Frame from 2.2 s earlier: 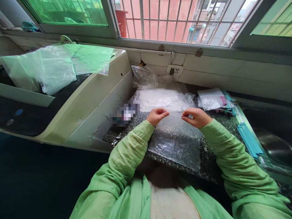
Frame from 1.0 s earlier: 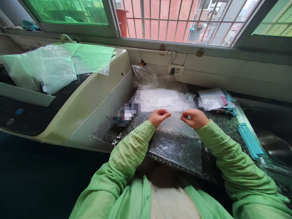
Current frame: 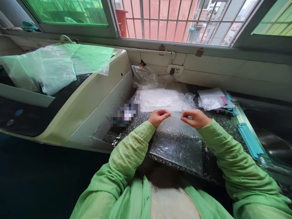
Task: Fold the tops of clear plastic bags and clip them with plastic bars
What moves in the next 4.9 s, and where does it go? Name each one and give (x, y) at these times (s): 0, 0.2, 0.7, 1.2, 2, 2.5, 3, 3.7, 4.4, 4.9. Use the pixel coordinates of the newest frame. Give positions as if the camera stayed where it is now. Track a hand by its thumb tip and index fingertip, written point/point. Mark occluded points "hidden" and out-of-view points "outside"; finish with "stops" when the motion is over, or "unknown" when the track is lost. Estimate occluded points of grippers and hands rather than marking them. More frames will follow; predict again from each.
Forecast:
clear plastic zip bag: (177, 140) (177, 141) (177, 142) (178, 142) (178, 143) (178, 143) (177, 144) stops

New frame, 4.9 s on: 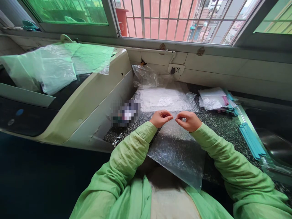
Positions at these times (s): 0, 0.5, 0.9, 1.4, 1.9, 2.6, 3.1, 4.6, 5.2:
clear plastic zip bag: (177, 146) (178, 147) (176, 142) (177, 139) (177, 140) (175, 139) (177, 128) (176, 131) (176, 140)
left hand: (176, 118)/(171, 119) (176, 118)/(172, 119) (173, 114)/(169, 115) (172, 112)/(168, 114) (174, 114)/(170, 115) (174, 115)/(169, 116) (168, 117)/(163, 116) (156, 126)/(155, 125) (158, 129)/(155, 129)
right hand: (176, 119)/(177, 121) (177, 119)/(178, 122) (179, 118)/(179, 120) (182, 117)/(183, 119) (181, 118)/(182, 120) (179, 119)/(180, 121) (189, 111)/(190, 113) (195, 128)/(196, 127) (199, 130)/(194, 130)

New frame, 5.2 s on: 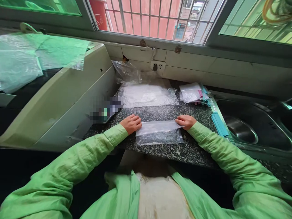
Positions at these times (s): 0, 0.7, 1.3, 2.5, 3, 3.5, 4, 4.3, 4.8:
clear plastic zip bag: (159, 133) (160, 135) (160, 135) (150, 133) (152, 136) (155, 137) (153, 137) stops
left hand: (141, 124)/(139, 124) (141, 130)/(140, 131) (163, 124)/(161, 122) (151, 118)/(148, 117) (155, 108)/(151, 113) (154, 111)/(152, 115) stops
right hand: (178, 121)/(175, 122) (179, 125)/(175, 123) (178, 125)/(174, 122) (162, 114)/(165, 116) (163, 114)/(165, 115) (162, 113)/(164, 115) (163, 115)/(166, 117) (162, 115)/(166, 118) (159, 115)/(162, 117)

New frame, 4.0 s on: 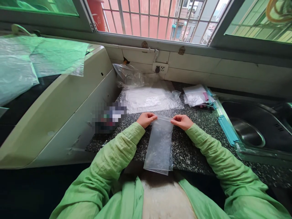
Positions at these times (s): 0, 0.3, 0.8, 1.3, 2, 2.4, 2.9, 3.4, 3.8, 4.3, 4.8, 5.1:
clear plastic zip bag: (160, 145) (159, 145) (160, 147) (160, 148) (159, 150) (159, 150) (157, 149) (155, 147) (156, 146) (154, 144) (155, 141) (155, 136)
left hand: (160, 117)/(156, 119) (160, 117)/(156, 119) (160, 118)/(156, 121) (160, 119)/(154, 121) (163, 122)/(158, 123) (162, 122)/(158, 123) (162, 122)/(158, 123) (161, 122)/(157, 121) (161, 120)/(156, 121) (160, 118)/(155, 119) (158, 115)/(155, 118) (157, 114)/(155, 117)
right hand: (169, 122)/(172, 123) (169, 121)/(172, 123) (166, 122)/(168, 123) (165, 122)/(167, 124) (163, 123)/(166, 126) (163, 124)/(166, 126) (163, 124)/(166, 127) (164, 123)/(166, 126) (165, 122)/(167, 125) (165, 121)/(168, 124) (168, 119)/(170, 121) (171, 117)/(172, 119)

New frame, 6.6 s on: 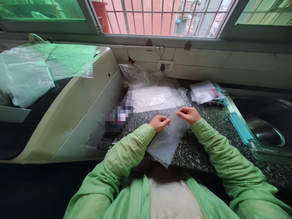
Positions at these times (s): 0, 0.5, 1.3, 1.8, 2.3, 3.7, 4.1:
clear plastic zip bag: (168, 137) (170, 138) (176, 130) (177, 127) (180, 123) (176, 132) (173, 135)
left hand: (172, 120)/(169, 126) (172, 121)/(171, 125) (172, 123)/(170, 128) (172, 122)/(169, 127) (172, 121)/(167, 128) (174, 130)/(168, 132) (174, 127)/(167, 130)
right hand: (175, 113)/(178, 115) (176, 112)/(179, 115) (185, 108)/(187, 110) (188, 106)/(189, 109) (193, 105)/(194, 107) (185, 110)/(187, 112) (181, 111)/(183, 114)

